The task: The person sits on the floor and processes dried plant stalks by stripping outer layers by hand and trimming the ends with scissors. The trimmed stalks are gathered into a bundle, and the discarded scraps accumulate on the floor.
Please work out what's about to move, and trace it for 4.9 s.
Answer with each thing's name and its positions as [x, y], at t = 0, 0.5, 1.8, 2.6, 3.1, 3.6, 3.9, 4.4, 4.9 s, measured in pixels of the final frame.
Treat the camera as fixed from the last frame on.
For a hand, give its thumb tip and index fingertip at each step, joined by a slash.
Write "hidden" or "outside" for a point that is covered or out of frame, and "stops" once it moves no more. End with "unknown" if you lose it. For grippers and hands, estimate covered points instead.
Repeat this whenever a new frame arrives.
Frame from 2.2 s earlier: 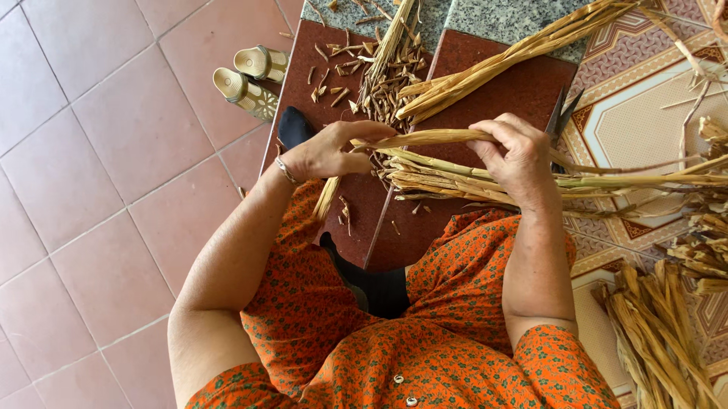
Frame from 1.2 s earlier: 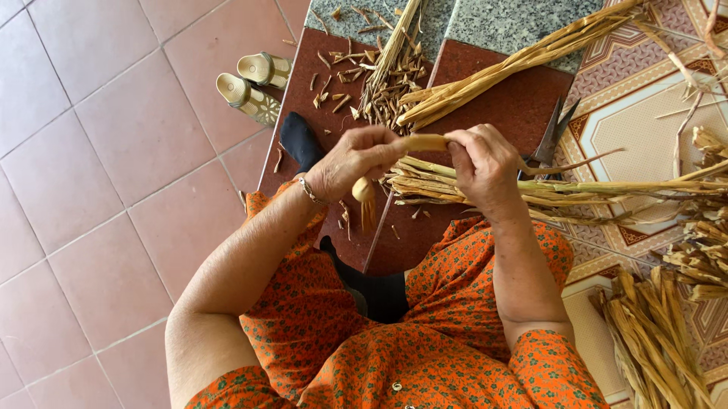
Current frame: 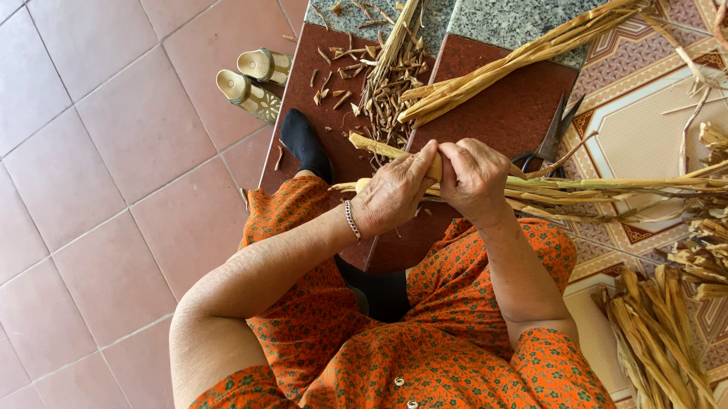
twisted golden dried stalk: [437, 166] [425, 156] [506, 125] [524, 81] stops
golden dried stalk with kinked tail: hidden hidden hidden [499, 128] [489, 158] [486, 168] [488, 164] [485, 170] [492, 168]
left hand: [426, 181]/[431, 136] [418, 155]/[422, 146] [400, 164]/[402, 169] [392, 147]/[403, 137] [388, 144]/[391, 138] [385, 131]/[388, 119] [394, 147]/[396, 140] [388, 133]/[390, 119] [417, 164]/[413, 162]
right hand: [445, 146]/[443, 145] [432, 152]/[432, 150] [552, 98]/[523, 106] [437, 149]/[439, 125] [450, 137]/[445, 140] [431, 150]/[428, 147] [447, 138]/[442, 143] [429, 153]/[426, 153] [433, 146]/[430, 146]

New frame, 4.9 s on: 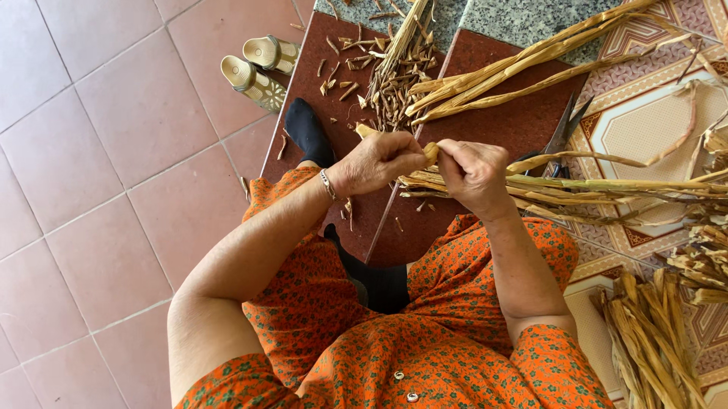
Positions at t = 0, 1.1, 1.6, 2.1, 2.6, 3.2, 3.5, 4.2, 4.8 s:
golden dried stalk with kinked tail: [498, 169] [505, 157] [569, 66] [522, 61] stops
long greenish-yellow dried stalk: [563, 183] [563, 183] [563, 183] [560, 181] [521, 146] [505, 161] [494, 168] [484, 181] [496, 176]
left hand: [422, 164]/[418, 162] [376, 140]/[377, 141] [414, 113]/[415, 109] [416, 104]/[415, 86] [365, 144]/[366, 124] [359, 145]/[360, 138] [362, 145]/[365, 137] [367, 146]/[372, 138] [378, 156]/[382, 164]
right hand: [440, 146]/[437, 146] [466, 156]/[464, 143] [696, 47]/[690, 26] [471, 175]/[471, 167] [483, 139]/[480, 129] [436, 149]/[438, 140] [449, 150]/[445, 163] [448, 154]/[444, 165] [439, 151]/[446, 142]

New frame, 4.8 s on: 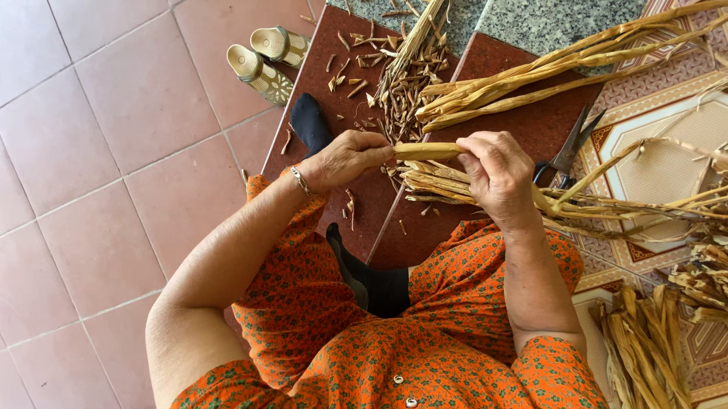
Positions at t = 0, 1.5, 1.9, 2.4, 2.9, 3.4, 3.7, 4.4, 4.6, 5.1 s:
long greenish-yellow dried stalk: [512, 180] [504, 182] [496, 199] [488, 199] [483, 199] [485, 166] [492, 155] [493, 147] [492, 167] [490, 160]
left hand: [391, 154]/[394, 162] [403, 153]/[405, 148] [416, 154]/[423, 135] [428, 166]/[433, 135] [430, 163]/[429, 157] [405, 131]/[403, 131] [387, 137]/[395, 88] [401, 149]/[401, 147] [403, 137]/[402, 136] [401, 149]/[404, 148]
right hand: [455, 152]/[463, 143] [460, 151]/[464, 141] [450, 177]/[449, 180] [428, 174]/[441, 133] [422, 170]/[432, 148] [434, 158]/[440, 128] [457, 159]/[466, 140] [468, 146]/[476, 142] [468, 153]/[468, 160] [462, 160]/[474, 142]

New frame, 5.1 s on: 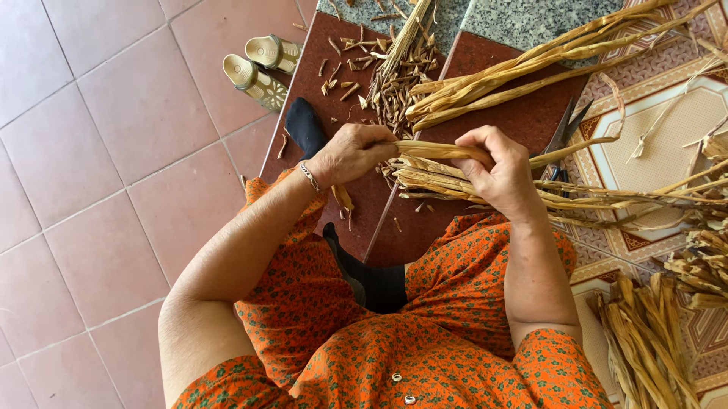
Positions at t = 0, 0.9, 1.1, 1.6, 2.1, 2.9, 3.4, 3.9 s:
long greenish-yellow dried stalk: [478, 156] [445, 157] [444, 156] [438, 168] [441, 159] [428, 164] [426, 161] [428, 157]
left hand: [391, 149]/[394, 148] [385, 143]/[385, 148] [383, 149]/[386, 152] [395, 155]/[407, 138] [398, 166]/[396, 174] [418, 164]/[418, 136] [421, 165]/[423, 151] [410, 153]/[407, 155]
right hand: [451, 157]/[462, 139] [434, 159]/[436, 144] [435, 153]/[437, 139] [449, 168]/[445, 180] [439, 156]/[448, 144] [427, 173]/[431, 149] [416, 172]/[424, 151] [413, 161]/[423, 146]

